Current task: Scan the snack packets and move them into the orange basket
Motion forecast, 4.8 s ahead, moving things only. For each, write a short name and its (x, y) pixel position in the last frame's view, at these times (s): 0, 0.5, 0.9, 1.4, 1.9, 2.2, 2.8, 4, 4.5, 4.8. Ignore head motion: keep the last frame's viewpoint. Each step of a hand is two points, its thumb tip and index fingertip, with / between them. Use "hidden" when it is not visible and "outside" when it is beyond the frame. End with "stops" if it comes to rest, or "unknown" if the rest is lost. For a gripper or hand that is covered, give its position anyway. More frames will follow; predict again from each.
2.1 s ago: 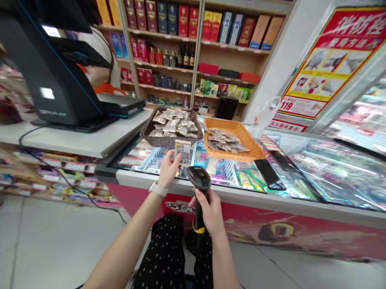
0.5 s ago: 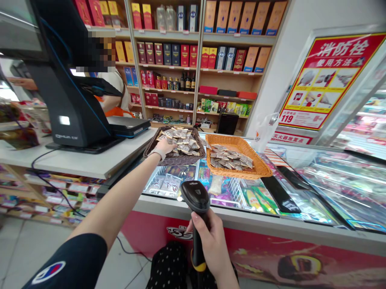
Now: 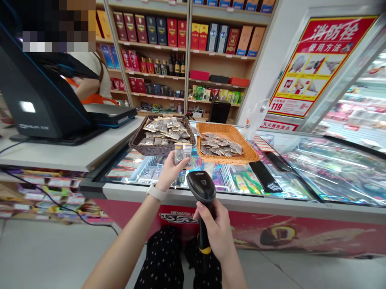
black and yellow barcode scanner: (203, 197) (200, 201) (201, 201) (227, 196) (203, 186) (181, 186) (209, 186) (208, 196) (240, 194) (240, 192)
small clear snack packet: (183, 153) (182, 160) (185, 160) (221, 138) hidden hidden hidden hidden hidden hidden
small clear snack packet: hidden hidden hidden hidden hidden hidden (166, 138) (192, 157) (226, 136) (221, 140)
left hand: (189, 158)/(184, 153) (187, 163)/(186, 160) (187, 161)/(186, 160) (227, 136)/(221, 134) unknown
right hand: (197, 200)/(194, 208) (193, 205)/(192, 208) (195, 204)/(193, 209) (223, 196)/(216, 200) (197, 188)/(195, 195) (173, 189)/(173, 194) (203, 188)/(200, 193) (204, 197)/(200, 202) (238, 193)/(227, 196) (237, 190)/(228, 196)

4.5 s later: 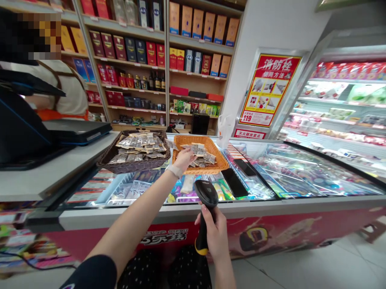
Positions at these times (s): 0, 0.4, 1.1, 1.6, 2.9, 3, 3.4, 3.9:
black and yellow barcode scanner: (206, 204) (207, 202) (162, 213) (167, 216) (164, 219) (162, 220) (165, 221) (195, 205)
left hand: (195, 153)/(195, 149) (191, 155)/(192, 152) (141, 156)/(128, 163) unknown
right hand: (203, 204)/(196, 208) (203, 201)/(198, 208) (155, 216)/(155, 225) (160, 222)/(160, 228) (155, 225)/(157, 230) (154, 226)/(155, 230) (156, 226)/(157, 229) (189, 210)/(186, 222)

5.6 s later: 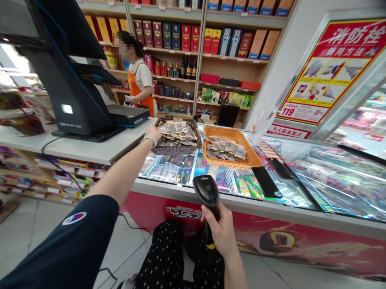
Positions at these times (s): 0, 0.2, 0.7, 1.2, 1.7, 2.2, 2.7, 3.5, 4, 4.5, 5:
black and yellow barcode scanner: (207, 201) (208, 200) (210, 200) (206, 194) (204, 197) (202, 198) (207, 195) (240, 200) (229, 199) (223, 199) (222, 200)
small clear snack packet: hidden (155, 125) (178, 149) (185, 158) (187, 163) (188, 166) (186, 163) (242, 148) hidden hidden hidden
right hand: (202, 206)/(201, 212) (202, 205)/(201, 212) (205, 203)/(202, 211) (202, 196)/(199, 202) (199, 198)/(199, 203) (197, 199)/(196, 204) (202, 196)/(200, 203) (237, 200)/(227, 206) (226, 199)/(218, 203) (218, 201)/(212, 207) (218, 200)/(213, 208)

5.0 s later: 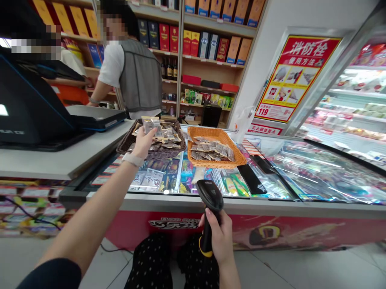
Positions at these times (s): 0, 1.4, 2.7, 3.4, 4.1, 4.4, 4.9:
black and yellow barcode scanner: (210, 206) (184, 207) (222, 211) (220, 210) (216, 210) (214, 212) (206, 213)
small clear snack packet: hidden (167, 169) (215, 146) hidden hidden hidden hidden
small clear snack packet: hidden hidden hidden hidden hidden (169, 132) (169, 148)
right hand: (206, 208)/(201, 218) (176, 212)/(177, 218) (219, 213)/(210, 213) (216, 213)/(208, 218) (212, 214)/(204, 218) (209, 216)/(202, 221) (200, 217)/(196, 227)

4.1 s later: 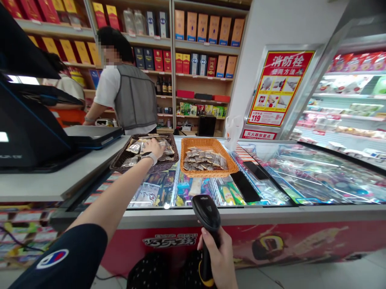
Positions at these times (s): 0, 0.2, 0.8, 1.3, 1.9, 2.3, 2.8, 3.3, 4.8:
black and yellow barcode scanner: (207, 223) (205, 225) (196, 226) (173, 225) (172, 219) (180, 221) (204, 221) (201, 213) (178, 223)
small clear snack packet: hidden (163, 145) (161, 162) (158, 180) (158, 182) (156, 179) (194, 151) hidden hidden
left hand: (167, 146)/(160, 142) (168, 149)/(161, 144) (164, 164)/(163, 161) (159, 181)/(161, 179) (158, 181)/(161, 177) (159, 184)/(160, 175) (198, 152)/(193, 154) (170, 153)/(168, 150) (166, 179)/(163, 188)
right hand: (202, 227)/(196, 233) (199, 229)/(194, 235) (189, 231)/(187, 243) (165, 231)/(165, 235) (163, 223)/(165, 229) (172, 223)/(174, 231) (198, 221)/(195, 226) (194, 214)/(194, 231) (170, 227)/(171, 232)

